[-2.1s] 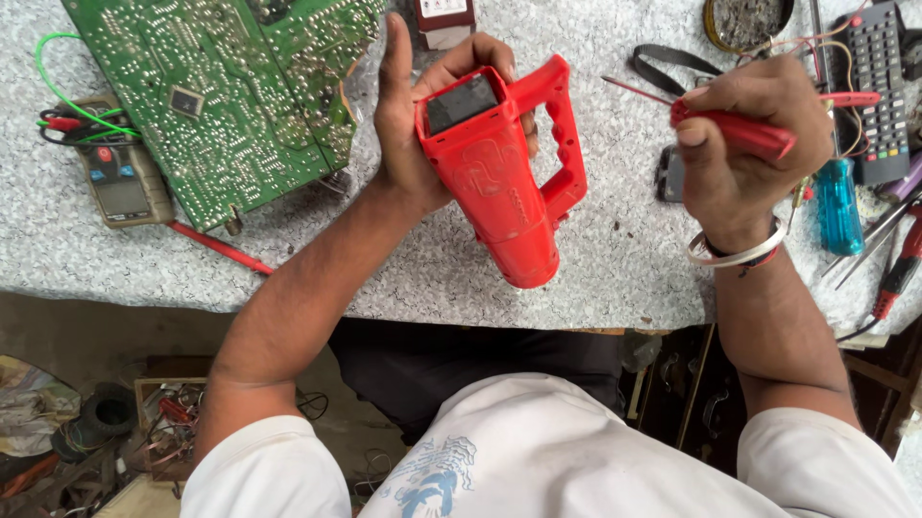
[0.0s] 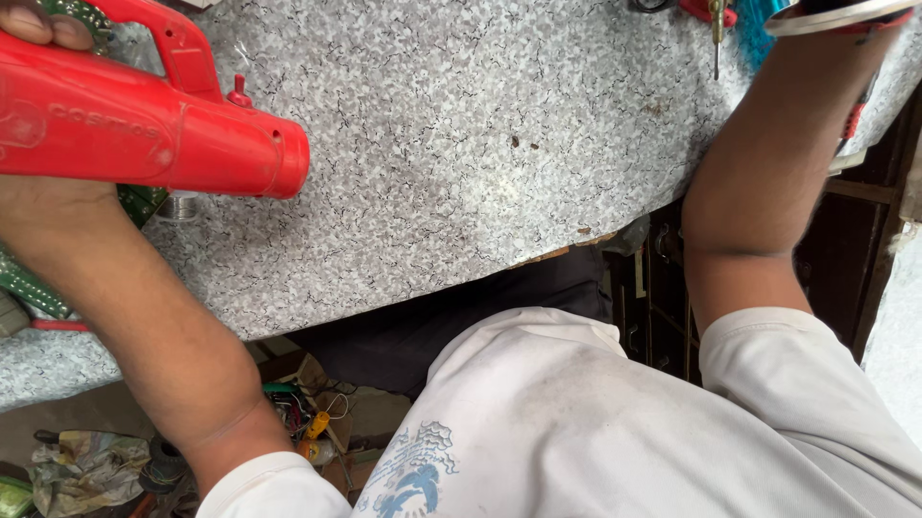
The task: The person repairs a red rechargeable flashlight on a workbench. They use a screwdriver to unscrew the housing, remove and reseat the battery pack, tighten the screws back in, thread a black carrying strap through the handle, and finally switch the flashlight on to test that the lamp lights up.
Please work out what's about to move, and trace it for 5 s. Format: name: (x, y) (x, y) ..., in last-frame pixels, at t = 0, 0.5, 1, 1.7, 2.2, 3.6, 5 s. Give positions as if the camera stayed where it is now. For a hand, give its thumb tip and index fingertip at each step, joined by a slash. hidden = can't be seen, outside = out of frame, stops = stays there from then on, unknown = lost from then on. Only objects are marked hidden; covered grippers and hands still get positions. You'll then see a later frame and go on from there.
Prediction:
red flashlight with handle: (122, 122) (133, 112) (214, 198) (264, 247) (227, 231) (179, 188) (200, 244)
red-handled screwdriver: hidden hidden (643, 9) (316, 2) (281, 93) outside (215, 115)
black carrying strap: hidden hidden hidden (422, 24) (261, 126) stops
left hand: outside/(72, 38) outside/(85, 17) outside/(135, 96) (126, 127)/(235, 115) (88, 105)/(205, 96) outside/(119, 61) (15, 158)/(151, 92)

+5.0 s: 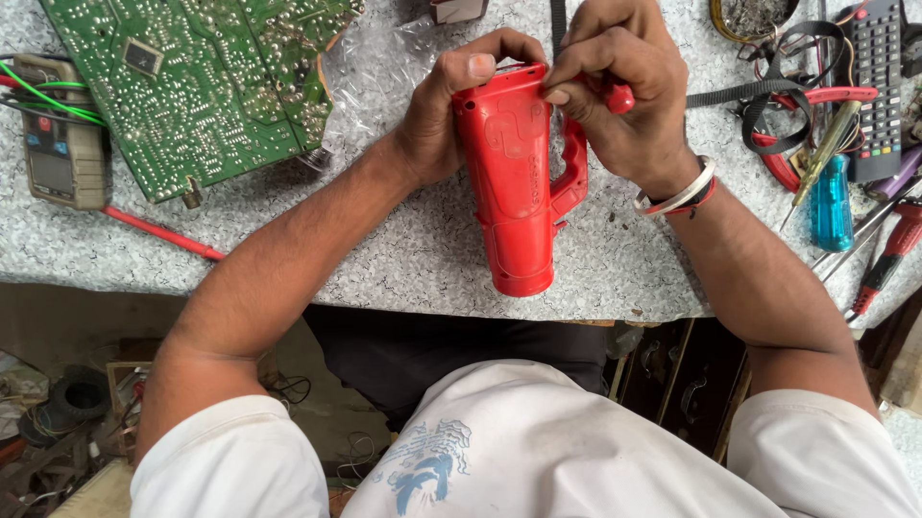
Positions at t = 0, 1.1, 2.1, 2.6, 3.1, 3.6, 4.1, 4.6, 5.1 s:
red flashlight with handle: (514, 180) (512, 168) (538, 220) (551, 232) (549, 227) (548, 270) (542, 297) (554, 289) (575, 278)
red-handled screwdriver: (617, 96) (645, 58) (741, 58) (762, 95) (672, 131) (675, 163) (695, 226) (709, 209) (722, 175)
left hand: (480, 67)/(541, 63) (488, 47)/(545, 59) (531, 134)/(553, 102) (556, 130)/(582, 115) (552, 118)/(590, 113) (581, 179)/(596, 153) (565, 193)/(592, 180) (581, 188)/(603, 177) (601, 171)/(624, 161)
right hand: (536, 95)/(558, 81) (567, 70)/(576, 54) (666, 63)/(700, 53) (708, 107)/outside (621, 147)/(688, 88) (631, 187)/(649, 108) (648, 241)/(678, 167) (656, 234)/(697, 135) (669, 197)/(739, 85)

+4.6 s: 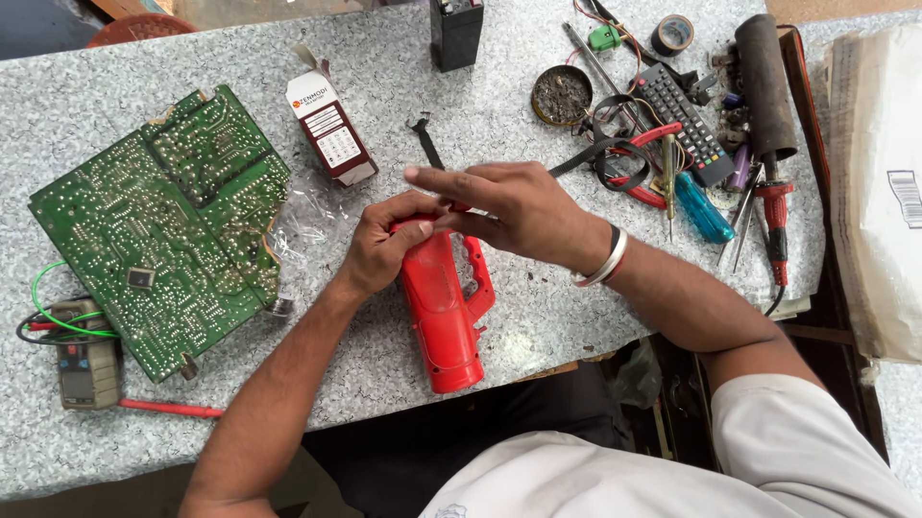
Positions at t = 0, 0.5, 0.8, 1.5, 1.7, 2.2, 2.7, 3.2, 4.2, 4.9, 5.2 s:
red flashlight with handle: (439, 305) (451, 291) (438, 278) (405, 242) (389, 215) (362, 118) (374, 167) (393, 227) (410, 274) (432, 296) (432, 307)
red-handled screwdriver: (460, 206) (470, 185) (474, 177) (458, 100) (438, 89) (387, 45) (374, 98) (388, 160) (419, 185) (435, 207) (441, 216)
left hand: (425, 228)/(443, 217) (433, 213)/(452, 202) (420, 200)/(437, 195) (383, 178)/(408, 179) (369, 159)/(397, 142) (345, 67)/(375, 64) (352, 106)/(385, 111) (366, 155)/(403, 167) (377, 192)/(412, 197) (396, 211)/(431, 208) (397, 220)/(435, 214)
right hand: (451, 234)/(409, 168) (459, 210)/(431, 137) (454, 193)/(438, 135) (449, 115)/(455, 69) (431, 115)/(435, 32) (397, 86)/(374, 3) (386, 129)/(360, 80) (405, 173)/(363, 133) (428, 203)/(390, 152) (438, 230)/(404, 176) (431, 239)/(399, 176)

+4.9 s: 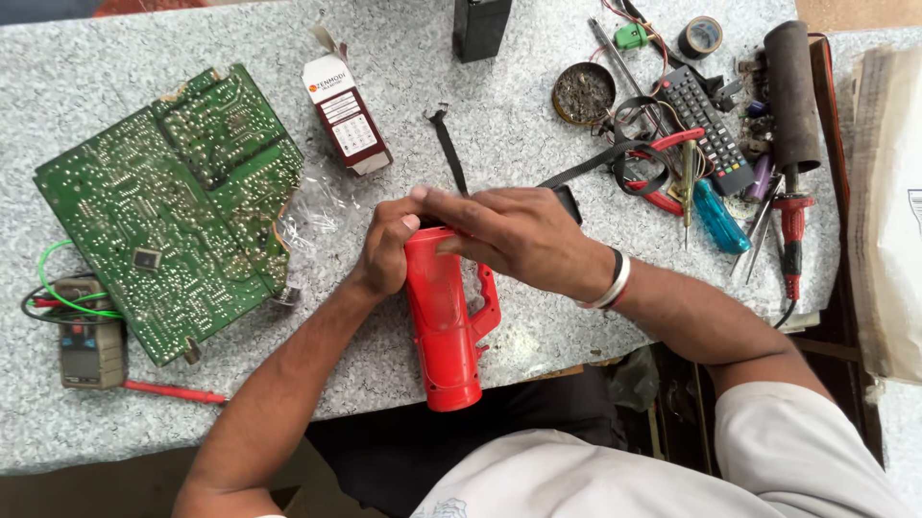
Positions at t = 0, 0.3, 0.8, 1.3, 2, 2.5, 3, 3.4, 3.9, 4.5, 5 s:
red flashlight with handle: (445, 317) (445, 328) (450, 337) (453, 357) (470, 344) (475, 329) (470, 306) (465, 293) (488, 291) (497, 274) (504, 280)
red-handled screwdriver: (457, 227) (462, 236) (473, 253) (474, 283) hidden hidden hidden hidden hidden hidden hidden
left hand: (412, 225)/(448, 221) (412, 234)/(451, 228) (417, 242)/(454, 237) (424, 259)/(457, 257) (436, 239)/(471, 228) (442, 230)/(479, 216) (447, 208)/(463, 198) (441, 192)/(462, 194) (456, 194)/(470, 174) (486, 193)/(490, 168) (492, 194)/(494, 175)
right hand: (458, 251)/(425, 193) (450, 261)/(421, 195) (468, 274)/(430, 215) (476, 300)/(429, 245) (503, 282)/(472, 222) (502, 263)/(483, 181) (506, 235)/(483, 192) (523, 228)/(503, 199) (545, 218)/(539, 182) (541, 205)/(547, 156) (547, 203)/(547, 165)

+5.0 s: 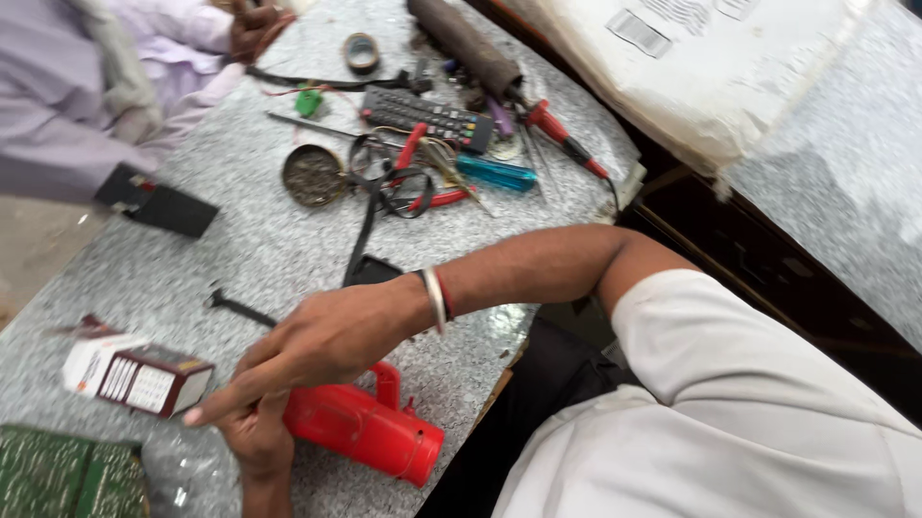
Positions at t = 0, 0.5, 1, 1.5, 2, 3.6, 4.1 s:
red flashlight with handle: (360, 426) (367, 462) (371, 464) (368, 478) (369, 470) (313, 400) (332, 452)
left hand: (281, 375)/(272, 355) (286, 404)/(290, 388) (288, 410)/(293, 397) (286, 420)/(299, 411) (291, 411)/(300, 403) (261, 311)/(232, 287) (306, 393)/(282, 356)
right hand: (284, 394)/(212, 411) (289, 434)/(206, 470) (293, 450)/(205, 481) (298, 462)/(189, 508) (283, 458)/(186, 488) unknown

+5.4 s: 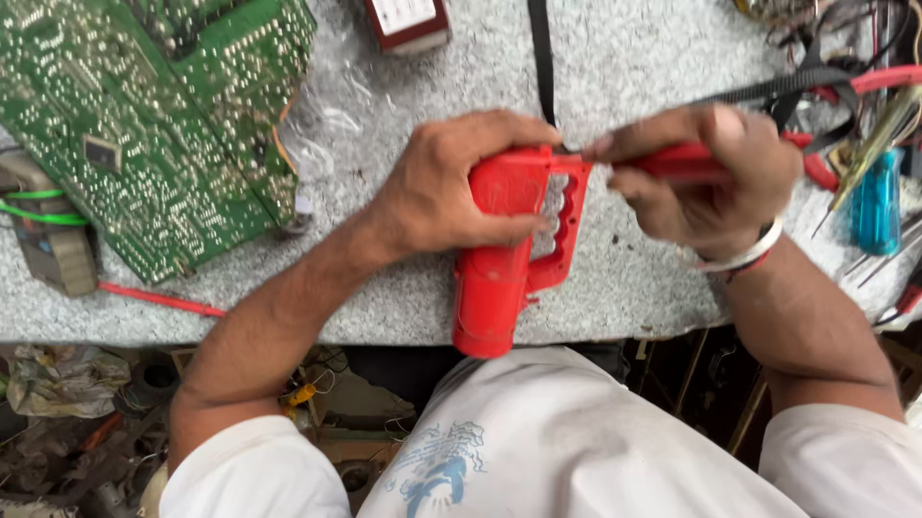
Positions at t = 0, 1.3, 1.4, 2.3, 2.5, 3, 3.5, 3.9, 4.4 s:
red flashlight with handle: (504, 252) (512, 423) (517, 425) (525, 429) (522, 436) (532, 427) (531, 416) (539, 428) (537, 428)
red-handled screwdriver: (666, 161) (565, 428) (576, 428) (597, 441) (601, 444) (615, 393) (611, 421) (621, 394) (620, 394)
left hand: (540, 228)/(549, 139) (548, 396)/(542, 332) (550, 405)/(550, 340) (558, 408)/(564, 344) (555, 418)/(565, 352) (565, 409)/(572, 348) (565, 396)/(570, 333) (574, 403)/(584, 347) (570, 404)/(578, 349)
right hand: (606, 186)/(703, 110) (567, 417)/(553, 420) (569, 426)/(555, 427) (570, 418)/(561, 404) (573, 447)/(566, 438) (582, 400)/(592, 379) (599, 426)/(593, 412) (589, 401)/(624, 382) (583, 408)/(609, 394)

